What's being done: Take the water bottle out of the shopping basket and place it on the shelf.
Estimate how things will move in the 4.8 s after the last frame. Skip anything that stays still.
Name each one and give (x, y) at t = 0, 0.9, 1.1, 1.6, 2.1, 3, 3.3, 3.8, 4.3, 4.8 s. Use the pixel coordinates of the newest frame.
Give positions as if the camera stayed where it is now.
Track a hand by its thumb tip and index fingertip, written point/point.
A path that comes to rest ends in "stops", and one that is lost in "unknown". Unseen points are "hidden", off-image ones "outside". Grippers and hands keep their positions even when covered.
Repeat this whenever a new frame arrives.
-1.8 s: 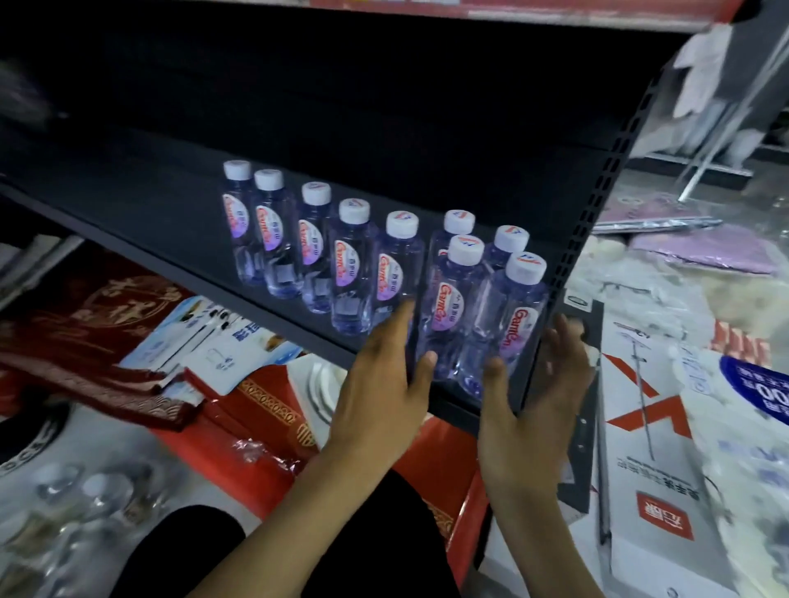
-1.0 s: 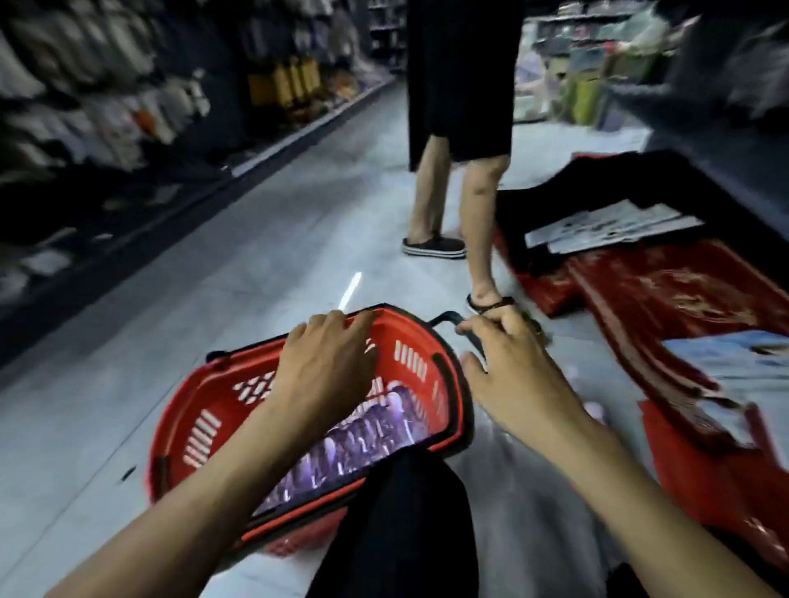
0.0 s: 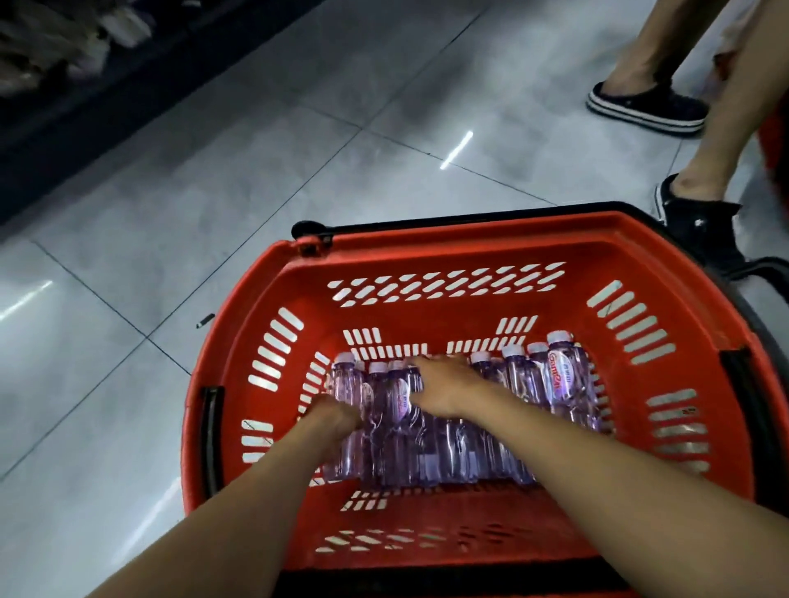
purple Ganten water bottle: (346, 417) (372, 409) (415, 385) hidden hidden hidden hidden hidden hidden hidden
purple Ganten water bottle: (401, 422) (421, 417) (484, 405) hidden hidden hidden hidden hidden hidden hidden
left hand: (363, 424)/(349, 423) (397, 427)/(385, 383) (437, 410)/(435, 352) unknown
right hand: (412, 394)/(410, 355) (409, 420)/(422, 321) (471, 395)/(484, 280) unknown

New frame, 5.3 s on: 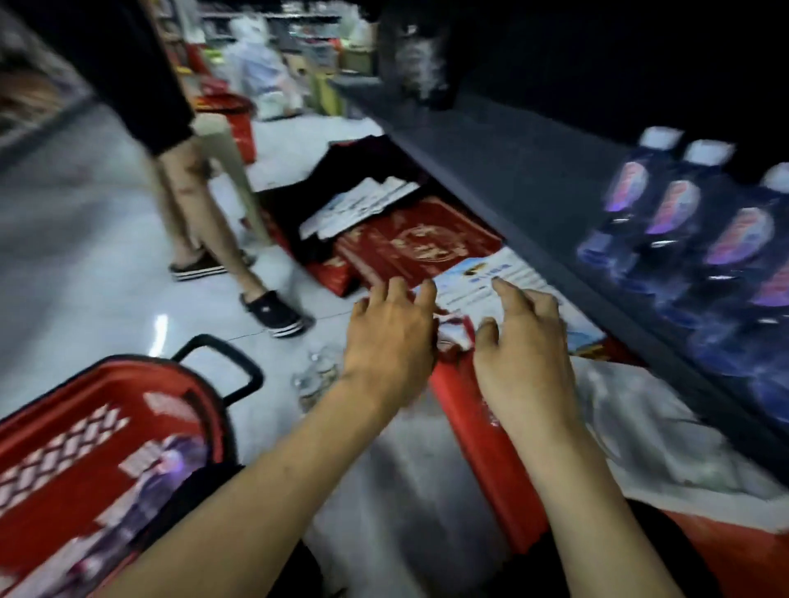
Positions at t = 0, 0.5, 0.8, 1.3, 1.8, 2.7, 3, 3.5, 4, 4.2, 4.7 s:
purple Ganten water bottle: hidden hidden outside outside outside (30, 155) (489, 124) outside outside outside outside
purple Ganten water bottle: hidden hidden (65, 580) (109, 591) (78, 565) (160, 162) (675, 122) outside outside outside outside
left hand: (431, 319)/(426, 278) outside outside outside outside/(1, 592) (48, 238)/(49, 142) (487, 213)/(491, 116) outside outside outside outside
right hand: (487, 322)/(495, 277) (130, 426)/(121, 407) (56, 527)/(60, 517) outside/(103, 580) (33, 589)/(98, 521) (97, 193)/(166, 103) (572, 145)/(717, 26) unknown

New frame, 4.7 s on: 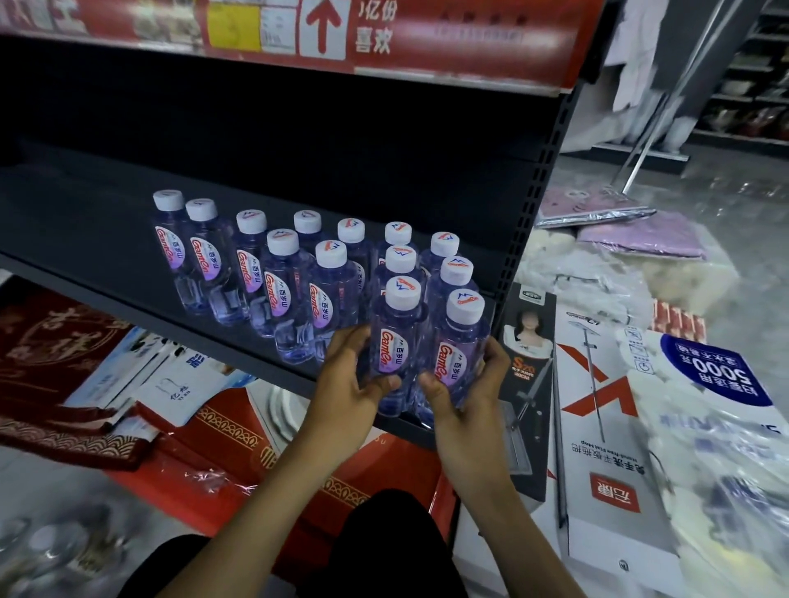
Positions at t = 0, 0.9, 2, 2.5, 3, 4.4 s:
left hand: (393, 377)/(388, 327) (400, 361)/(380, 313) unknown

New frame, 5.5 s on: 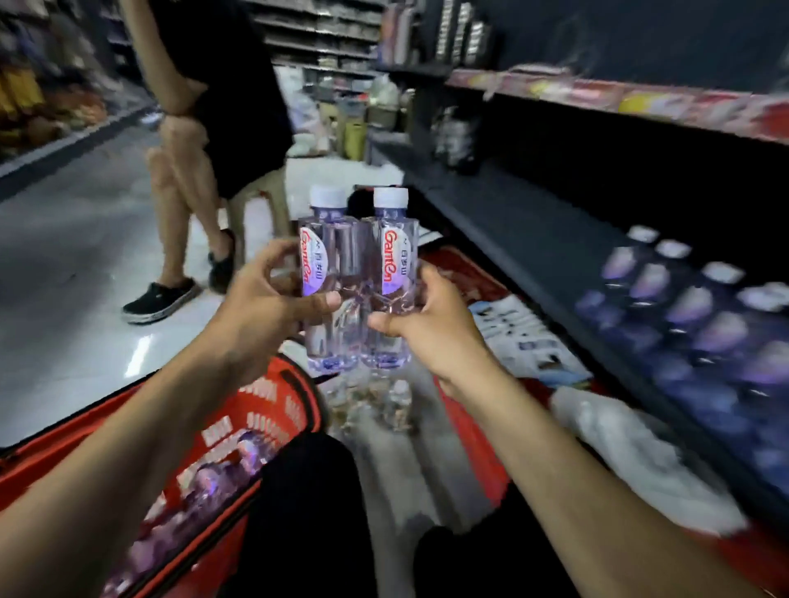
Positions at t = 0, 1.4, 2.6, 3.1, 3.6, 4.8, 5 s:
purple Ganten water bottle: (330, 280) (692, 342) (724, 342) stops
purple Ganten water bottle: (390, 279) (760, 365) (773, 369) stops
left hand: (345, 313)/(330, 255) (684, 367)/(686, 325) (703, 370)/(701, 321) (675, 363)/(686, 331) (418, 333)/(433, 300) (209, 484)/(203, 494) (225, 481)/(216, 493)
right hand: (363, 325)/(382, 279) (707, 388)/(776, 364) (725, 399)/outside (696, 402)/outside (479, 334)/(480, 307) (255, 458)/(265, 450) (261, 465)/(272, 450)

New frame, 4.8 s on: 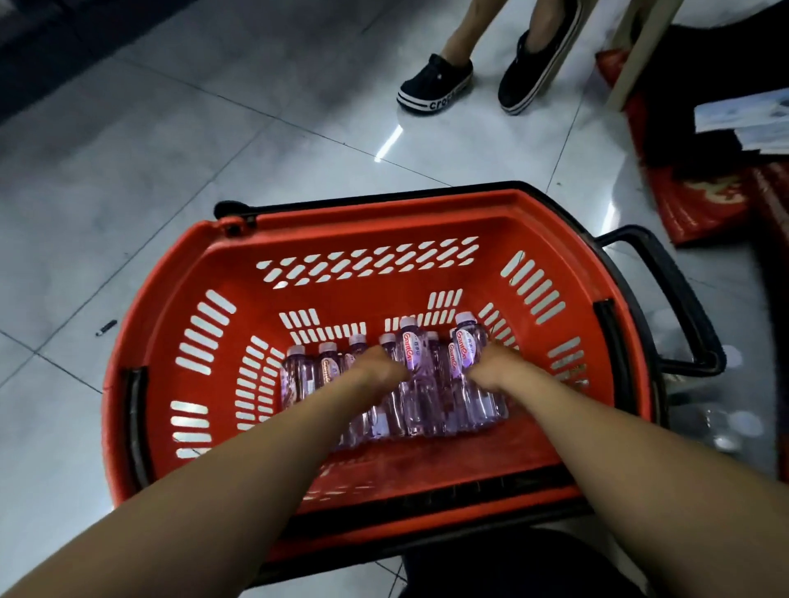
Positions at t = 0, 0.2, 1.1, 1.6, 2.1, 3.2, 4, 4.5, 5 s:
purple Ganten water bottle: (417, 376) (418, 369) (422, 339) hidden hidden hidden hidden hidden hidden
purple Ganten water bottle: (476, 370) (476, 367) (448, 338) hidden hidden hidden hidden hidden hidden
left hand: (408, 374)/(397, 375) (424, 376)/(409, 378) (421, 375)/(427, 352) outside unknown
right hand: (468, 373)/(479, 365) (466, 379)/(483, 364) (441, 355)/(439, 333) outside unknown

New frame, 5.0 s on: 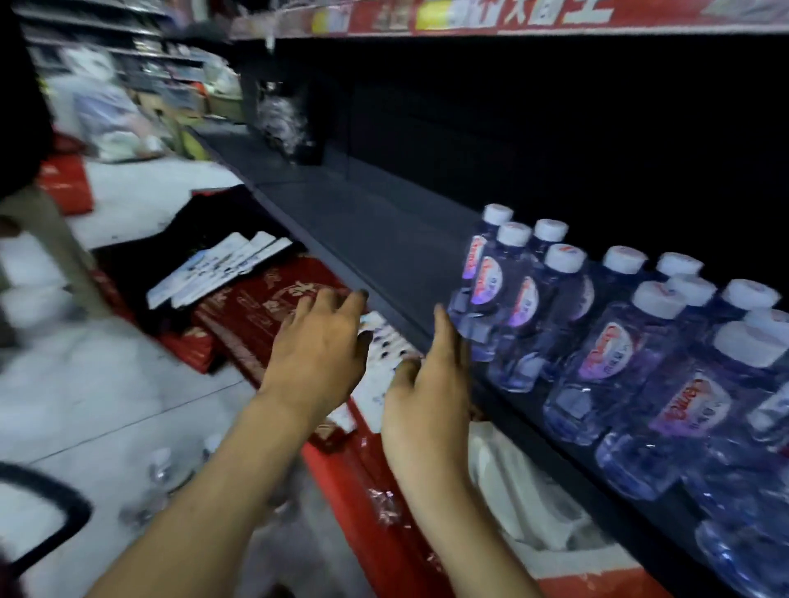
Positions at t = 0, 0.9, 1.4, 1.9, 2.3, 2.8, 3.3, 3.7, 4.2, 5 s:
purple Ganten water bottle: hidden outside outside outside outside outside hidden (422, 433) outside outside
purple Ganten water bottle: hidden outside outside outside outside outside outside (629, 424) outside outside
left hand: (367, 330)/(361, 286) outside outside outside outside outside unknown
right hand: (414, 342)/(443, 292) outside outside outside outside outside outside (577, 449)/(614, 283) outside outside

